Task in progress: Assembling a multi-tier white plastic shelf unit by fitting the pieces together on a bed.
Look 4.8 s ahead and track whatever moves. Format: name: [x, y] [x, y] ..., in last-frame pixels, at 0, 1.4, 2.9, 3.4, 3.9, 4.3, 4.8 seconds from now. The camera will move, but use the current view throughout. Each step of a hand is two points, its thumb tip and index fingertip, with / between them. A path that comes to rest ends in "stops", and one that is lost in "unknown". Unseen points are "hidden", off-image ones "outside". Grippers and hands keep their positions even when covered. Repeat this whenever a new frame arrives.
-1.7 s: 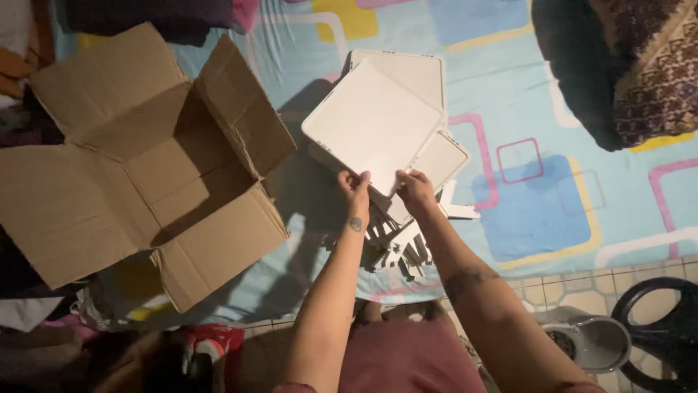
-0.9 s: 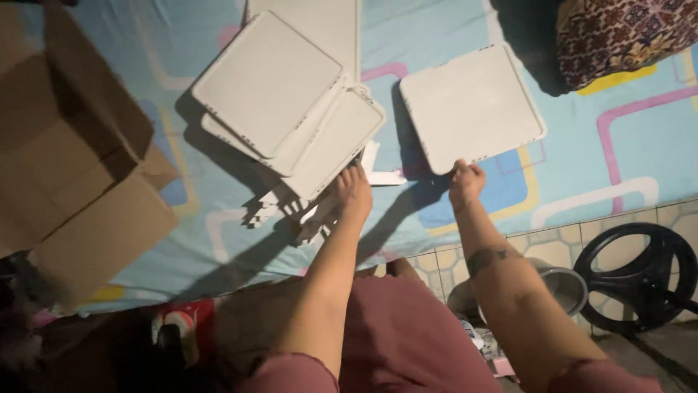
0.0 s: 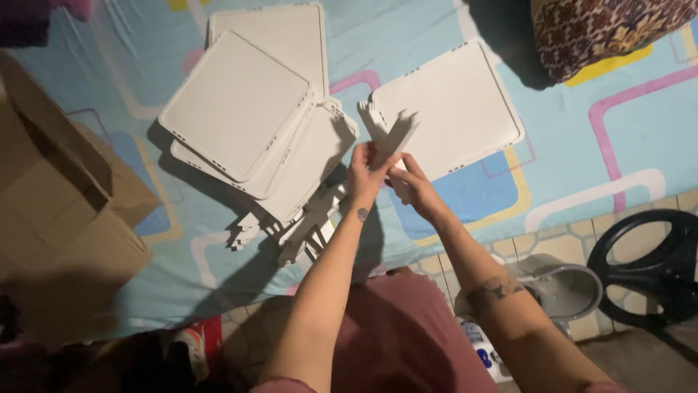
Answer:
white square plastic shelf panel: [448, 109] [448, 109] [448, 109] [448, 109] [451, 110] [479, 96] [516, 91]
white X-shaped plastic support: [386, 144] [443, 130] [385, 112] [397, 123] [412, 129] [407, 148] [434, 135]
left hand: [394, 157]/[378, 145] [410, 175]/[390, 174] [391, 120]/[347, 107] [400, 140]/[368, 121] [418, 152]/[387, 128] [408, 168]/[379, 143] [417, 156]/[394, 117]
right hand: [399, 167]/[391, 161] [451, 159]/[439, 145] [434, 181]/[434, 162] [376, 190]/[381, 188] [449, 160]/[466, 172] [493, 140]/[500, 148] [538, 145]/[534, 144]

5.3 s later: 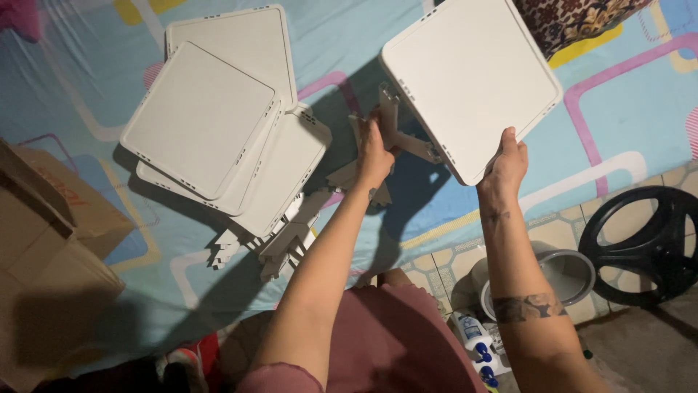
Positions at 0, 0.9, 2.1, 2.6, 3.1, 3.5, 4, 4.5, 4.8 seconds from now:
white square plastic shelf panel: [471, 81] [450, 105] [457, 91] [452, 91] [452, 84] [502, 60] [440, 86] [432, 81] [460, 65]
white X-shaped plastic support: [393, 136] [394, 133] [402, 140] [404, 144] [397, 129] [410, 121] [435, 126] [421, 122] [421, 124]
left hand: [402, 145]/[378, 109] [397, 149]/[384, 104] [398, 106]/[400, 90] [413, 109]/[411, 88] [417, 102]/[421, 80] [514, 111]/[482, 86] [494, 113]/[506, 71] [482, 112]/[491, 59] [480, 107]/[490, 64]
right hand: [514, 129]/[506, 128] [480, 143]/[467, 139] [493, 136]/[483, 134] [487, 139]/[474, 141] [488, 132]/[476, 130] [501, 115]/[485, 97] [505, 127]/[502, 97] [487, 126]/[484, 94] [475, 121]/[482, 98]

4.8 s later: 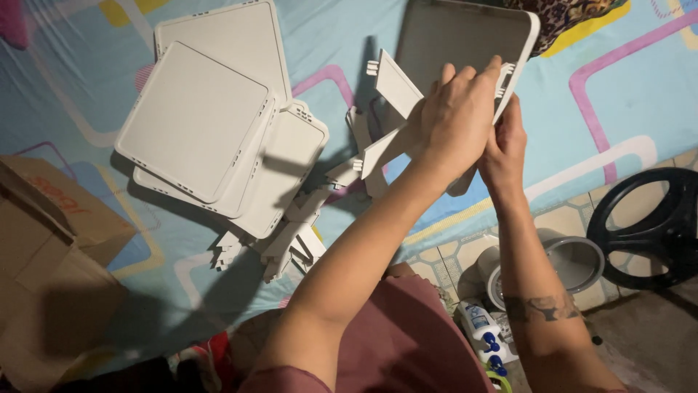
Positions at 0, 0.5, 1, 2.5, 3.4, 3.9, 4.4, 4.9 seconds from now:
white square plastic shelf panel: [464, 60] [525, 37] [508, 79] [519, 79] [517, 107] [482, 103] [475, 105] [472, 104]
white X-shaped plastic support: [423, 120] [421, 97] [406, 93] [441, 109] [425, 122] [404, 113] stops
left hand: [485, 101]/[495, 55] [524, 65]/[503, 35] [453, 64]/[445, 61] [470, 138]/[467, 109] [451, 153]/[432, 164] [451, 140]/[457, 135] [455, 146]/[461, 145] [454, 146]/[459, 145]
right hand: [481, 115]/[488, 91] [506, 77]/[538, 41] [450, 116]/[469, 68] [528, 133]/[512, 123] [516, 159]/[501, 149] [493, 149]/[482, 142] stops

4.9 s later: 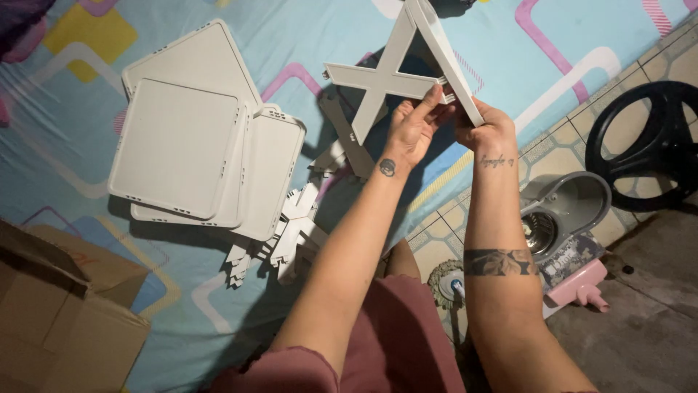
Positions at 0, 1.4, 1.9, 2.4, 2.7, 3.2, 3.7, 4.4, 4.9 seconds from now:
white square plastic shelf panel: [445, 55] [473, 26] [489, 18] [472, 33] [441, 27] [464, 27] [489, 13] [528, 41] [531, 35]
white X-shaped plastic support: [382, 81] hidden [387, 10] [401, 22] [376, 47] [391, 47] [417, 25] [456, 2] outside
left hand: [436, 89]/[440, 89] [437, 113]/[400, 67] [416, 47]/[424, 47] [443, 64]/[444, 66] [418, 72]/[423, 69] [422, 77]/[427, 85] [482, 38]/[463, 6] [517, 8]/outside outside
right hand: [472, 94]/[464, 93] [495, 59]/[510, 48] [500, 39]/[478, 41] [475, 59]/[454, 68] [467, 58]/[471, 64] [462, 42]/[459, 15] [506, 59]/[511, 22] [558, 25]/outside [563, 26]/[563, 19]

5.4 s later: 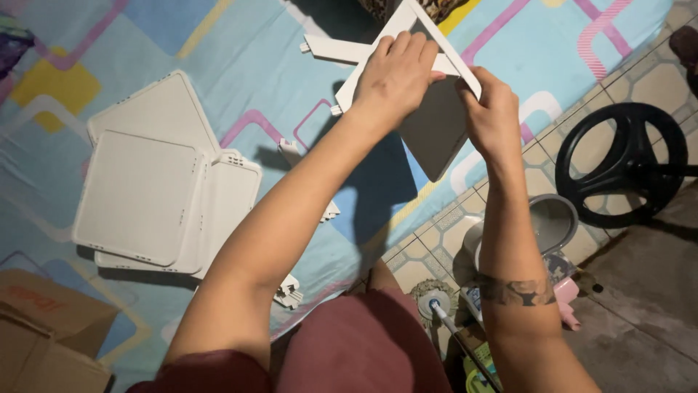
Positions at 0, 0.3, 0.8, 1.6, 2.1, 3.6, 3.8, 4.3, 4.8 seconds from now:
white square plastic shelf panel: [436, 104] [444, 109] [417, 92] [315, 85] [288, 66] [240, 45] [260, 36] outside outside
white X-shaped plastic support: [377, 57] [390, 60] [345, 62] [281, 136] hidden hidden hidden hidden hidden
white X-shaped plastic support: [228, 207] [228, 207] [228, 207] [228, 207] [228, 207] [343, 160] [356, 186] [396, 273] [425, 371]
left hand: [445, 75]/[429, 54] [460, 81]/[448, 64] [410, 74]/[402, 45] [307, 154]/[298, 139] [269, 119]/[258, 118] [223, 139]/[231, 128] [218, 123]/[219, 105] [178, 71]/[189, 50] [132, 34]/[145, 14]
right hand: [462, 86]/[462, 73] [474, 97]/[475, 87] [423, 93]/[432, 58] [347, 110]/[347, 94] [313, 128]/[318, 108] [372, 141]/[392, 120] [429, 79]/[395, 74] outside outside

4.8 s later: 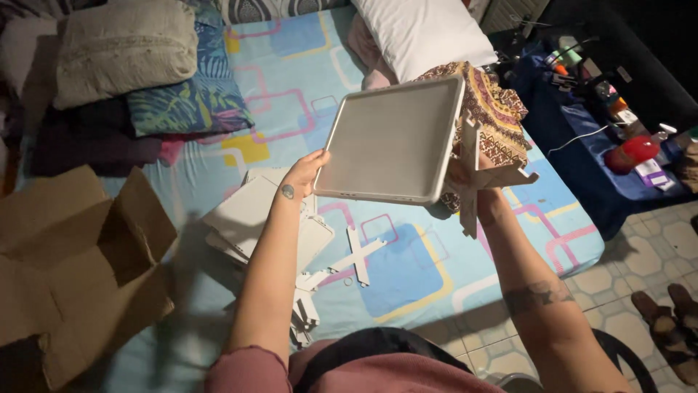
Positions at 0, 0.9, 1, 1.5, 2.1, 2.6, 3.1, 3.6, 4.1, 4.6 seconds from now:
white square plastic shelf panel: [390, 142] [380, 109] [384, 99] [376, 100] [375, 91] [374, 90] [371, 82] [373, 84] [369, 82] [380, 84]
white X-shaped plastic support: [476, 178] [445, 166] [445, 163] [441, 162] [393, 165] [395, 162] stops
left hand: [329, 153]/[334, 151] [288, 111]/[303, 108] [288, 115]/[298, 120] [340, 129]/[355, 126] [344, 120]/[351, 119] [351, 124]/[354, 121] [350, 117]/[355, 118] [354, 120]/[354, 115] [352, 119]/[351, 115] [353, 114]/[351, 113]
right hand: [468, 148]/[455, 150] [438, 137]/[432, 139] [441, 135]/[434, 136] [461, 117]/[439, 118] [392, 152]/[392, 141] [394, 151]/[401, 136] [390, 145]/[398, 130] [394, 146]/[405, 133] [386, 145]/[410, 122] [385, 142]/[409, 117]

